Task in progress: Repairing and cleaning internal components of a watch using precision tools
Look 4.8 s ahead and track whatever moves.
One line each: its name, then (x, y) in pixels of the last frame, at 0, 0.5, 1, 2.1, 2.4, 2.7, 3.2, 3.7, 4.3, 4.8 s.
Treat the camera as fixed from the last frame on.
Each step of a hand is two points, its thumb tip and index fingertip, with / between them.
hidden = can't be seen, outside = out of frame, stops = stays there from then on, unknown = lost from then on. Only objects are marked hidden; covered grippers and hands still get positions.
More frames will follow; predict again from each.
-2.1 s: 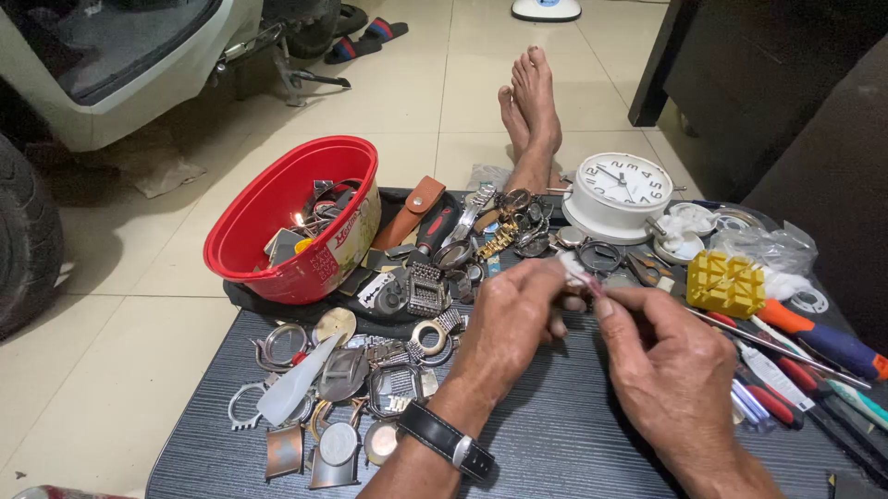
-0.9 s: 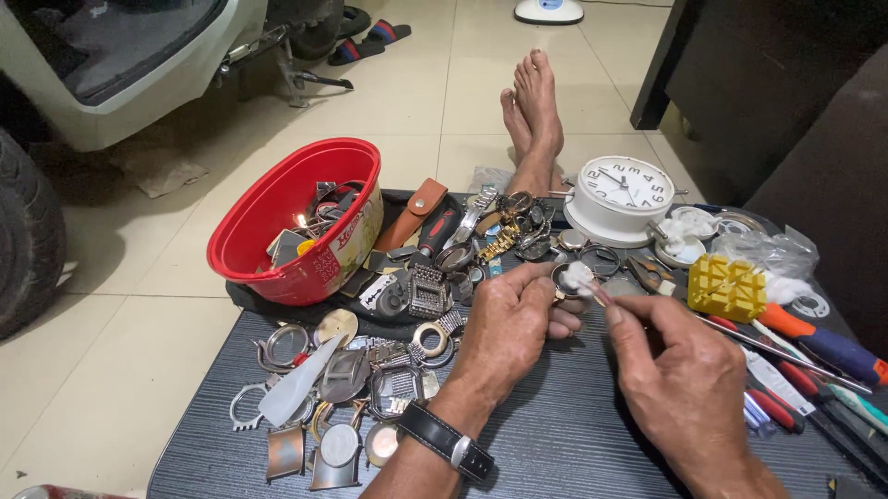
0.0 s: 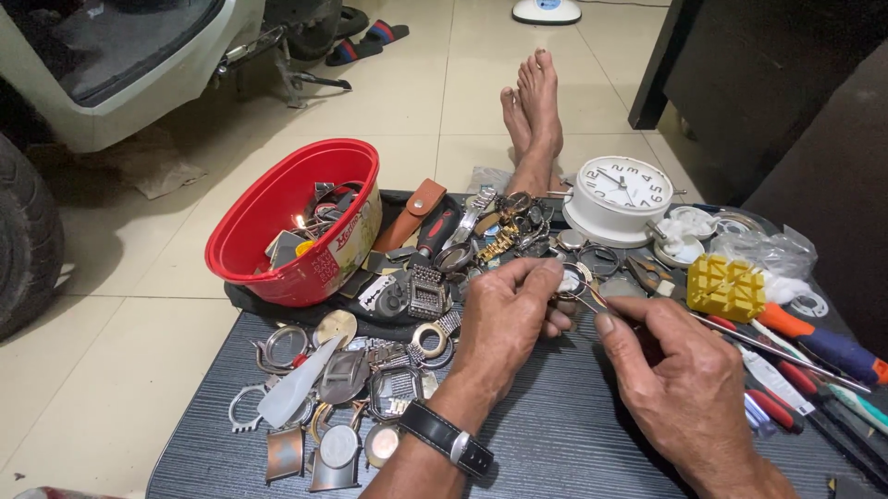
left hand: (560, 270)/(568, 276) (567, 270)/(574, 287) (564, 279)/(559, 278) (545, 284)/(560, 273) (550, 285)/(562, 273) (554, 269)/(571, 282) (554, 280)/(559, 278) (559, 290)/(567, 273) (562, 310)/(562, 267) (561, 307)/(563, 267)
right hand: (607, 330)/(607, 310) (610, 323)/(606, 315) (608, 326)/(607, 315) (616, 313)/(614, 305) (627, 316)/(627, 311) (612, 326)/(611, 316) (606, 337)/(616, 315) (610, 327)/(608, 316) (620, 323)/(625, 311) (600, 320)/(599, 309)

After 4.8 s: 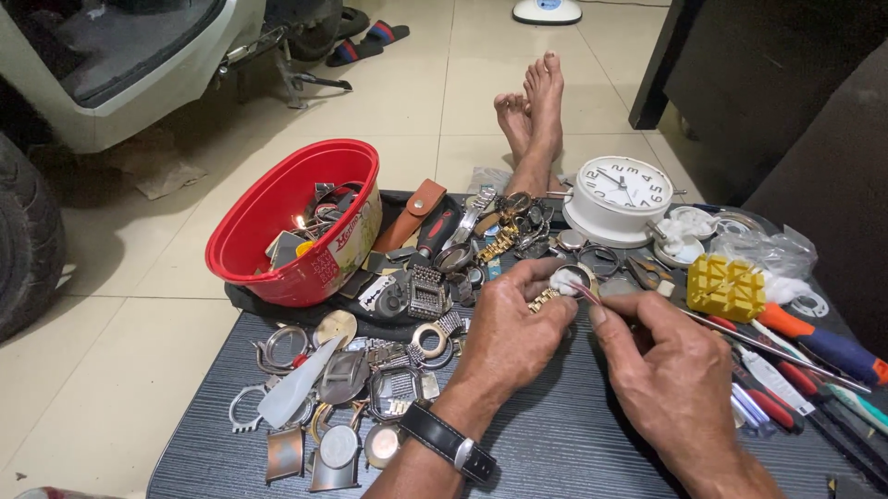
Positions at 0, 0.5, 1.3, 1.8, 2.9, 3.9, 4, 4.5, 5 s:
red tweezers: (587, 294) (599, 295) (597, 282) (588, 299) (596, 302) (607, 294) (607, 286) (589, 294) (599, 285)
small white cotton wad: (565, 281) (577, 281) (576, 268) (571, 285) (571, 288) (585, 280) (585, 272) (566, 280) (577, 272)
left hand: (561, 309)/(563, 269) (565, 307)/(564, 269) (569, 312)/(570, 270) (565, 277)/(570, 282) (563, 308)/(564, 269) stops
right hand: (601, 322)/(600, 311) (609, 321)/(612, 312) (609, 305)/(612, 298) (603, 326)/(603, 312) (610, 332)/(610, 318) (620, 319)/(624, 307) (618, 309)/(624, 298) (601, 320)/(604, 307) (610, 311)/(612, 302)

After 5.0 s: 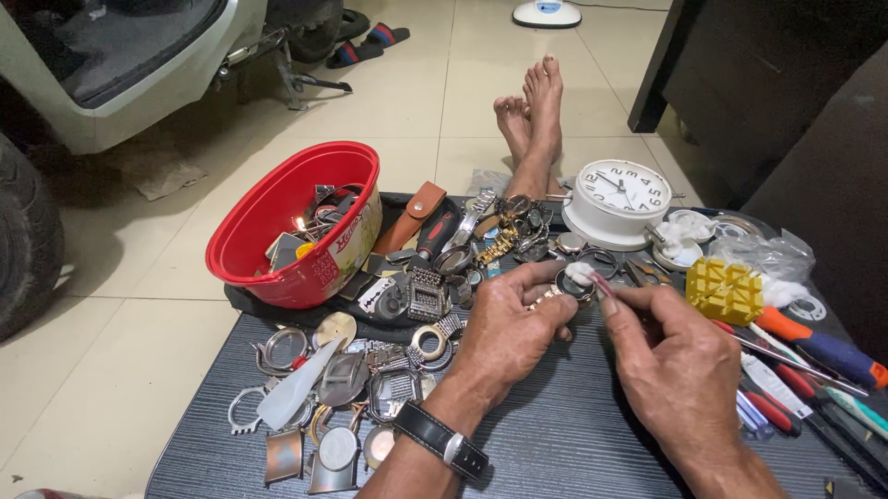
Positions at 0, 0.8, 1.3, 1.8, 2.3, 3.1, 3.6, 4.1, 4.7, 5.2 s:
red tweezers: (601, 286) (593, 305) (591, 289) (599, 284) (615, 290) (592, 295) (599, 300) (611, 283) (593, 300) (610, 291)
left hand: (566, 310)/(571, 274) (570, 288)/(573, 278) (569, 313)/(572, 272) (570, 309)/(568, 270) (562, 303)/(563, 267) (565, 305)/(565, 269) (560, 300)/(556, 266) (560, 299)/(565, 270) (560, 300)/(564, 268) (554, 295)/(567, 269)
right hand: (612, 312)/(614, 303) (601, 331)/(603, 315) (602, 315)/(599, 301) (607, 307)/(612, 298) (625, 316)/(629, 305) (603, 323)/(604, 312) (610, 329)/(614, 317) (621, 307)/(627, 300) (604, 327)/(605, 315) (617, 315)/(622, 302)

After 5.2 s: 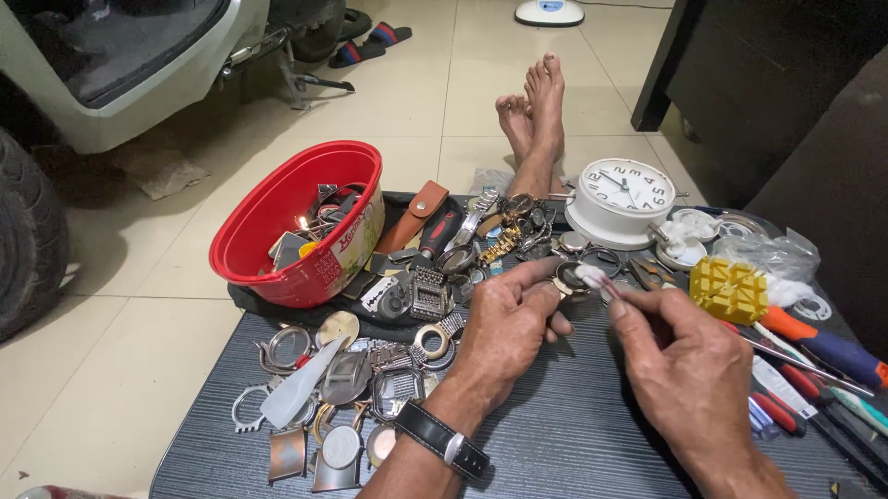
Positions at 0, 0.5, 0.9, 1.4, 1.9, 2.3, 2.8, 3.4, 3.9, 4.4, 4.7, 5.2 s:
gold metal-band wristwatch: (573, 277) (577, 278) (574, 275) (574, 276) (576, 277) (576, 277) (567, 272) (564, 279) (566, 278) (572, 279) (577, 280) (556, 215)
red tweezers: (610, 290) (609, 282) (586, 298) (612, 287) (601, 291) (600, 284) (588, 293) (586, 302) (589, 297) (607, 283) (603, 282) (624, 284)
small white cotton wad: (591, 276) (590, 267) (564, 283) (593, 271) (581, 276) (579, 270) (567, 276) (571, 284) (575, 281) (585, 267) (582, 268) (598, 273)
left hand: (554, 294)/(568, 267) (556, 294)/(570, 267) (551, 293)/(562, 267) (556, 292)/(564, 267) (558, 293)/(569, 269) (558, 293)/(569, 269) (551, 287)/(560, 257) (564, 284)/(564, 265) (566, 284)/(568, 267) (571, 309)/(566, 263) (567, 312)/(568, 262) (549, 243)/(539, 195)
right hand: (617, 314)/(623, 301) (619, 307)/(624, 294) (598, 322)/(596, 312) (622, 312)/(628, 304) (611, 318)/(616, 305) (607, 311)/(614, 299) (599, 319)/(601, 310) (595, 329)/(598, 319) (602, 325)/(602, 316) (617, 308)/(621, 299) (612, 306)/(614, 302) (632, 313)/(638, 307)

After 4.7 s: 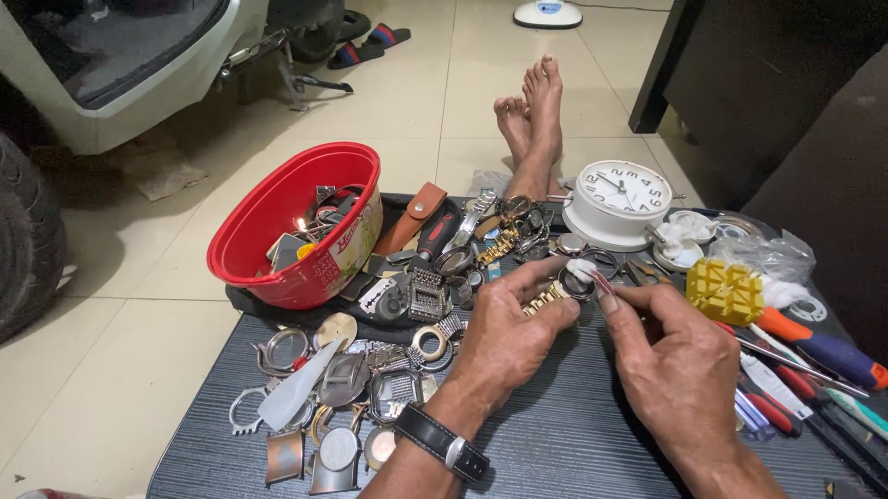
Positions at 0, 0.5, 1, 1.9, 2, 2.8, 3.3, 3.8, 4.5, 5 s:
gold metal-band wristwatch: (576, 281) (555, 216) (496, 205) stops
red tweezers: (602, 283) (623, 285) (618, 283) (613, 292) (614, 293) (724, 241) (730, 243) (661, 275) (666, 308) (702, 303)
small white cotton wad: (581, 269) (597, 274) (596, 276) (587, 277) (585, 274) (710, 247) (719, 255) (723, 259) hidden hidden
round grey watch glass: (618, 292) (618, 292) (618, 292) (618, 292) (618, 292) (618, 292) (618, 292) (618, 292) (611, 291) (625, 309)
left hand: (566, 313)/(567, 263) (548, 244)/(539, 196) (486, 219)/(492, 207) (564, 284)/(574, 276) (563, 282)/(570, 273) (568, 296)/(579, 274) (567, 297)/(579, 279) (567, 298)/(577, 281) (615, 298)/(585, 299) (602, 293)/(593, 293)
right hand: (611, 307)/(613, 303) (631, 314)/(637, 308) (627, 310)/(633, 304) (622, 319)/(633, 307) (621, 323)/(632, 309) (740, 259)/(754, 252) (746, 251)/(757, 245) (680, 294)/(699, 294) (686, 337)/(695, 319) (714, 330)/(731, 317)

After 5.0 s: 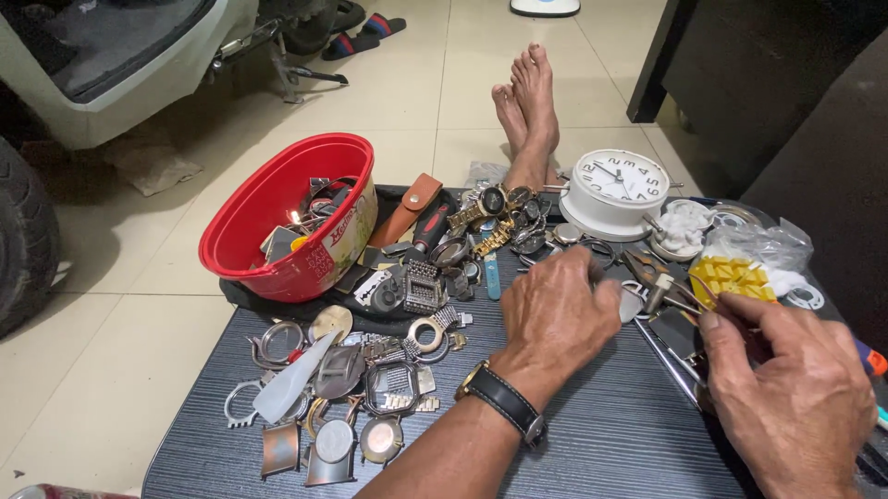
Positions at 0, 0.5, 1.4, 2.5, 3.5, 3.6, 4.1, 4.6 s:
red tweezers: (703, 297) (705, 301) (683, 317) (690, 324) (707, 343) stops
round grey watch glass: (626, 304) (620, 305) hidden hidden hidden hidden (568, 284) (568, 284)
silver metal tweezers: (665, 356) (665, 356) (665, 356) (646, 352) (648, 374) (648, 376) (630, 427) (651, 377)
left hand: (602, 287)/(593, 287) (591, 280)/(591, 273) (593, 300)/(590, 264) (587, 297)/(588, 286) (586, 293)/(582, 268) (604, 299)/(607, 275) (637, 326)/(629, 304) (597, 324)/(621, 299)
right hand: (716, 324)/(733, 311) (709, 333)/(731, 321) (700, 353)/(715, 342) (687, 386)/(714, 414) (635, 394)/(641, 379) (654, 403)/(667, 378) (662, 429)/(672, 401) (678, 378)/(704, 392)

